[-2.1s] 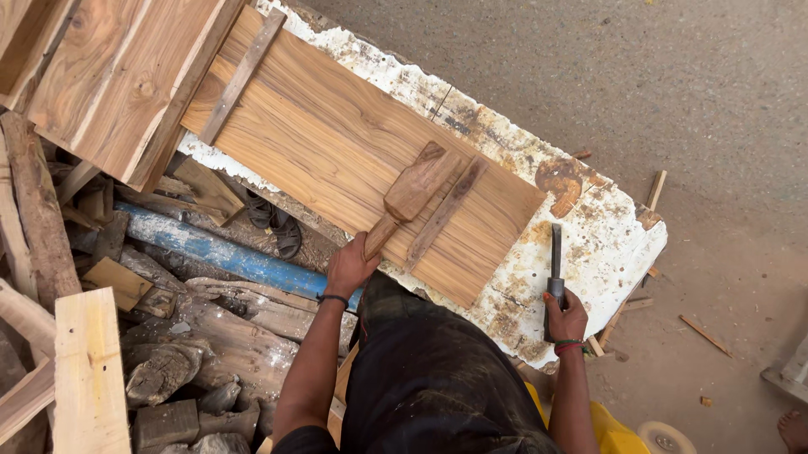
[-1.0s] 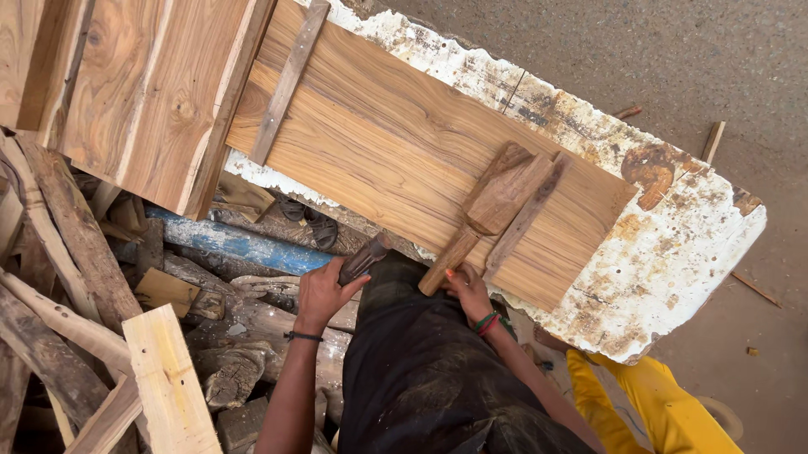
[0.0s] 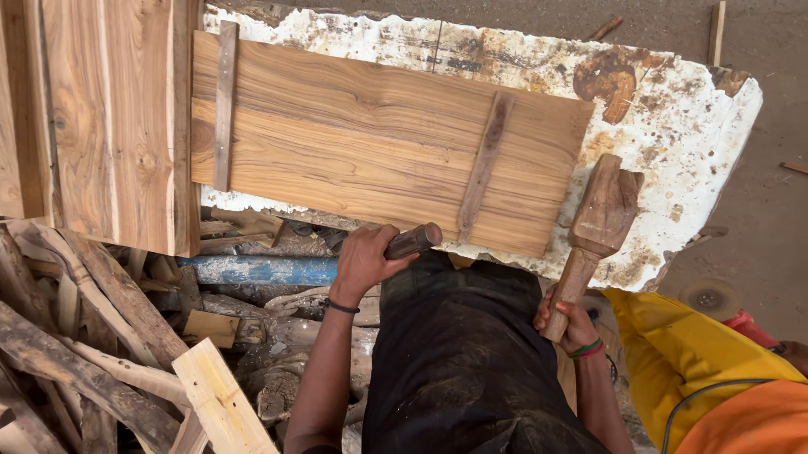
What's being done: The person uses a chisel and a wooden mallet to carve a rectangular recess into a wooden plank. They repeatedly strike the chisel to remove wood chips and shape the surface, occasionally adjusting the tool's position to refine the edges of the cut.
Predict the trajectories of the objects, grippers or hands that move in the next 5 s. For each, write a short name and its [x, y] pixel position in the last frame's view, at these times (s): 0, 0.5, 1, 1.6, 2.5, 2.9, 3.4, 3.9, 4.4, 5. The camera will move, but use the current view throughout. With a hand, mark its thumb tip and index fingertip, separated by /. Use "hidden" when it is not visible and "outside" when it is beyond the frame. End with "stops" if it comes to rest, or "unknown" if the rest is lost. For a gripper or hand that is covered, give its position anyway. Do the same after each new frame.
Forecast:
wooden mallet: [597, 227] [622, 226] [625, 209] [626, 211] outside [780, 254] outside outside outside [738, 204]
dark-handled chisel: [409, 242] [598, 246] [602, 235] [592, 238] [576, 215] [583, 215] [626, 167] [602, 174] [596, 172] [598, 162]
left hand: [413, 257]/[396, 237] [584, 257]/[610, 231] [598, 251]/[610, 223] [590, 257]/[609, 236] [591, 236]/[599, 214] [599, 236]/[608, 214] [639, 184]/[645, 161] [619, 191]/[623, 169] [614, 189]/[617, 168] [609, 183]/[612, 160]
right hand: [557, 301]/[548, 296] [588, 281]/[586, 282] [585, 280]/[594, 267] [588, 270]/[585, 263] [701, 302]/[729, 292] [663, 299]/[672, 293] [730, 314]/[762, 310] [724, 280]/[736, 277] [796, 283]/outside [632, 253]/[675, 244]

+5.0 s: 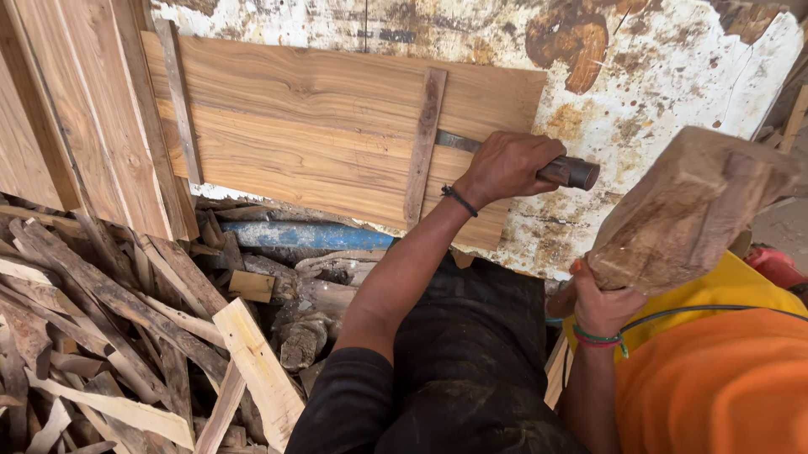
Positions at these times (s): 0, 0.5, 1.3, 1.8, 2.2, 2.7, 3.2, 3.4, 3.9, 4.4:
wooden mallet: [675, 217] [646, 228] [664, 238] [636, 234] [757, 331] [750, 328] [731, 250] [779, 333] [793, 339] [689, 252]
dark-handled chisel: [537, 161] [536, 176] [533, 181] [539, 181] [538, 182] [546, 190] [546, 189] [542, 188] [538, 192] [524, 215]
left hand: [552, 184]/[550, 159] [558, 193]/[556, 168] [558, 196]/[549, 173] [567, 204]/[559, 177] [566, 203]/[557, 178] [577, 210]/[568, 184] [569, 220]/[563, 196] [570, 205]/[559, 181] [569, 212]/[555, 190] [548, 242]/[538, 217]
right hand: [579, 263]/[635, 254] [580, 266]/[642, 253] [591, 276]/[606, 271] [574, 279]/[612, 272] [725, 298]/[739, 295] [685, 302]/[712, 306] [633, 281]/[640, 292] [746, 306]/[764, 306] [726, 321]/[750, 311] [611, 294]/[629, 284]

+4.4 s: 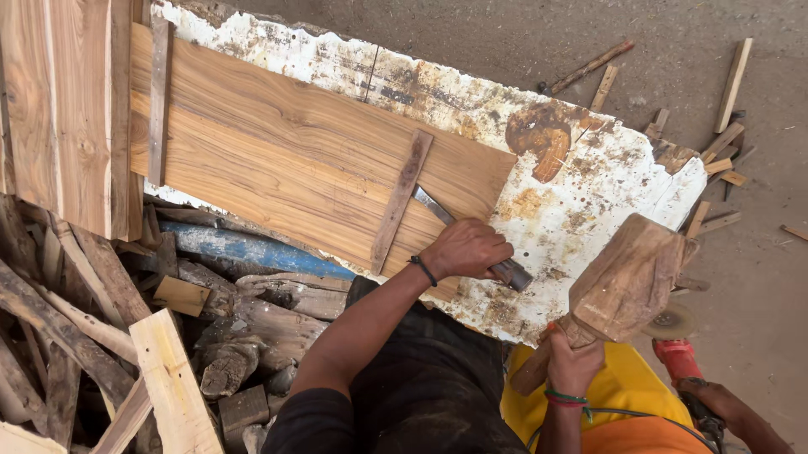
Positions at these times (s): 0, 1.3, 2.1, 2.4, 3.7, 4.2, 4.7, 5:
wooden mallet: [619, 290] [717, 370] [743, 361] [640, 225] [744, 375] [623, 252] [757, 379] [611, 239]
dark-handled chisel: [486, 252] [530, 191] [525, 194] [533, 188] [539, 185] [544, 199] [530, 182] [542, 189]
left hand: [507, 278]/[498, 255] [553, 204]/[549, 182] [551, 208]/[545, 187] [550, 206]/[542, 184] [550, 205]/[548, 181] [548, 204]/[546, 179] [541, 196]/[539, 175] [548, 197]/[559, 168]
right hand: [557, 325]/[572, 316] [756, 359]/[764, 355] [742, 324]/[777, 340] [567, 273]/[598, 274] [783, 360]/[803, 365] [565, 289]/[579, 278] outside [556, 287]/[567, 278]

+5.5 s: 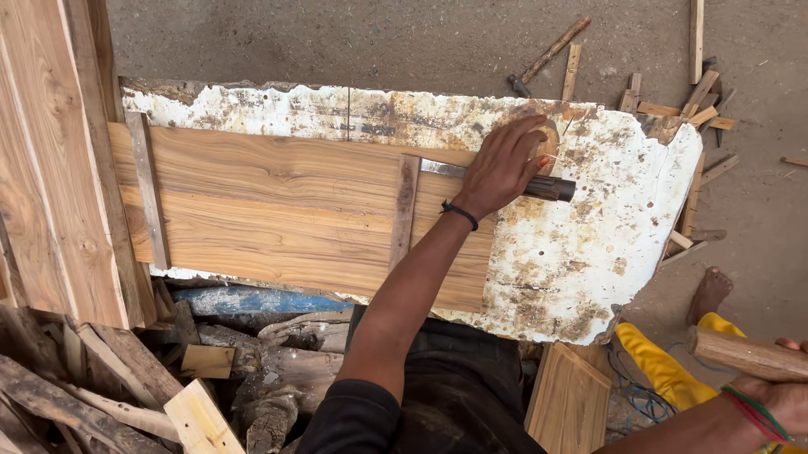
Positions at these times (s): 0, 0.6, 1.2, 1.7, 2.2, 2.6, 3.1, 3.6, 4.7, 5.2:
wooden mallet: [764, 359] [723, 287] [658, 245] [551, 239] [551, 239] [551, 239] [551, 239] [551, 239] [551, 239] [569, 224]
dark-handled chisel: [524, 184] [551, 180] [520, 166] [520, 166] [511, 161] [484, 171] [495, 160] [468, 168] [458, 156] [469, 157]
left hand: [543, 158]/[541, 136] [566, 160]/[563, 144] [453, 198]/[438, 181] [354, 149]/[333, 136] [348, 134]/[338, 124] [348, 126]/[338, 115] [342, 132]/[333, 121] [343, 129]/[335, 118] [345, 134]/[332, 118] [337, 136]/[328, 123]
right hand: outside [654, 267]/[673, 262] [604, 276]/[614, 272] [581, 256]/[604, 251] [522, 146]/[550, 170] [500, 176]/[528, 192] [521, 144]/[539, 162] [498, 155]/[520, 175] [500, 138]/[523, 125] [516, 257]/[561, 256]

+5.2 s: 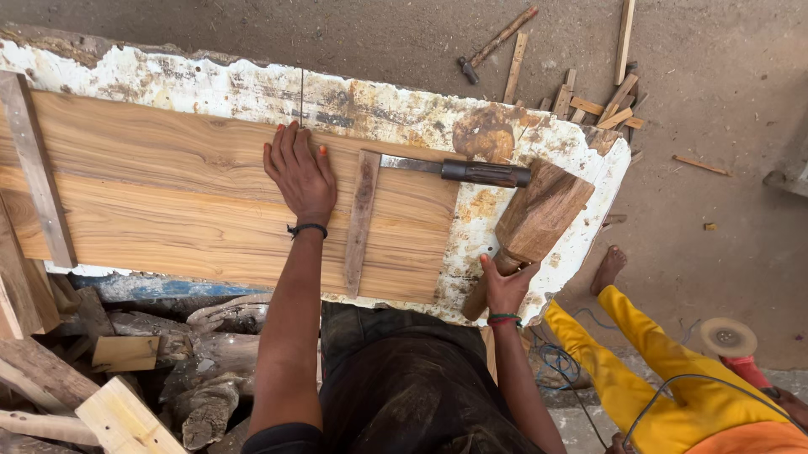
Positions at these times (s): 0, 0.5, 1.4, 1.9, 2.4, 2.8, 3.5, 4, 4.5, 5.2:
wooden mallet: [535, 224] [674, 266] [690, 340] [612, 224] [548, 196] [556, 217] [455, 232] stops
dark-handled chisel: [462, 170] [462, 170] [462, 170] [462, 170] [462, 170] [462, 170] [452, 150] [465, 158] [444, 151] [457, 223]
left hand: [319, 148]/[308, 134] [322, 148]/[310, 133] [322, 152]/[308, 136] [325, 153]/[309, 137] [325, 145]/[308, 126] [323, 142]/[305, 124] [320, 134]/[313, 123] [325, 134]/[320, 118] [327, 131]/[317, 115] [332, 125]/[320, 112]
right hand: [491, 256]/[528, 252] [652, 308]/[627, 287] [722, 304]/[704, 305] [587, 262]/[578, 257] [513, 249]/[520, 231] [516, 255]/[533, 253] [451, 176]/[479, 140] [459, 182]/[489, 157] [447, 177]/[484, 159] [457, 241]/[483, 231]

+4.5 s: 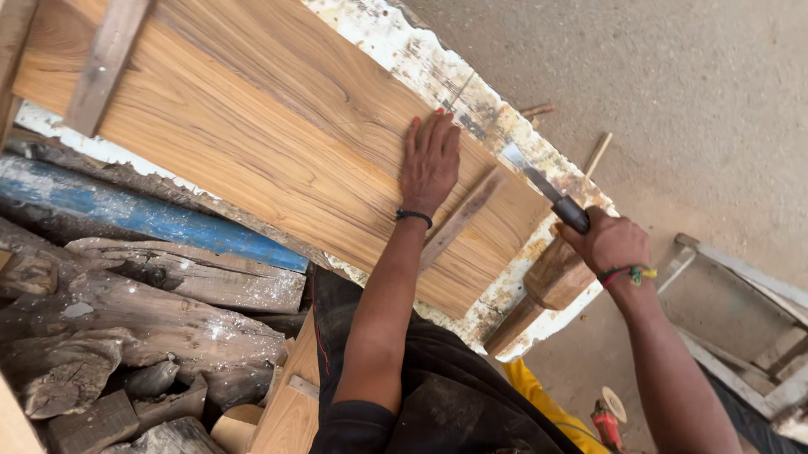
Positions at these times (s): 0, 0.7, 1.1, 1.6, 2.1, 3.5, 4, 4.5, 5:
dark-handled chisel: [559, 203] [510, 261] [510, 247] [519, 259] [497, 232] [483, 246] [475, 228] [469, 241] [472, 220]
narrow wooden batten: [460, 219] [460, 219] [460, 219] [460, 219] [460, 219] [460, 230] [460, 226] [447, 232] [459, 213]
left hand: [461, 142]/[459, 126] [471, 140]/[465, 124] [474, 143]/[467, 127] [470, 142]/[468, 127] [473, 141]/[468, 125] [390, 166]/[383, 156] [388, 168]/[380, 155] [382, 167]/[369, 150] [389, 167]/[377, 147]
right hand: [558, 224]/[588, 221] [508, 277]/[530, 275] [509, 265]/[523, 247] [516, 282]/[544, 278] [498, 251]/[519, 243] [496, 269]/[519, 255] [481, 243]/[497, 228] [487, 265]/[503, 250] [477, 245]/[496, 236]

